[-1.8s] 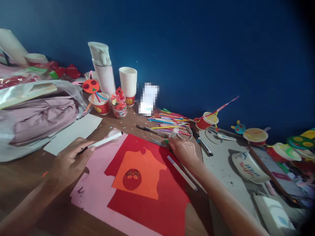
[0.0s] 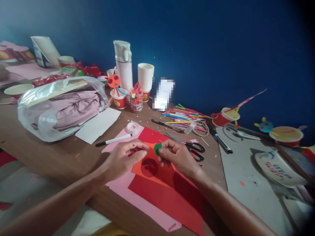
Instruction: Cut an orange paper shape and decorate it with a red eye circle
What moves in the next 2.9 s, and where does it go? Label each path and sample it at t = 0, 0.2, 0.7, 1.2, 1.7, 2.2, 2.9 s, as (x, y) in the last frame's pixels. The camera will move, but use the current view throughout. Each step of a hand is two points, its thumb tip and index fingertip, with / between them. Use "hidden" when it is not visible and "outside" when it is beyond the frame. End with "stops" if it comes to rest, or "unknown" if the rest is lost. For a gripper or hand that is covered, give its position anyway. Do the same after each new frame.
small green paper piece: (157, 149) (160, 144) (154, 146) (147, 139) (144, 135) stops
left hand: (144, 152)/(146, 151) (155, 147)/(154, 149) (154, 151)/(153, 152) (147, 144)/(142, 145) (145, 141)/(139, 141) (144, 138)/(140, 139) (144, 138)/(140, 139)
right hand: (158, 148)/(163, 152) (158, 146)/(162, 150) (155, 149)/(158, 151) (171, 142)/(171, 146) (192, 140)/(195, 146) (192, 154)/(197, 158) (189, 153)/(192, 158)

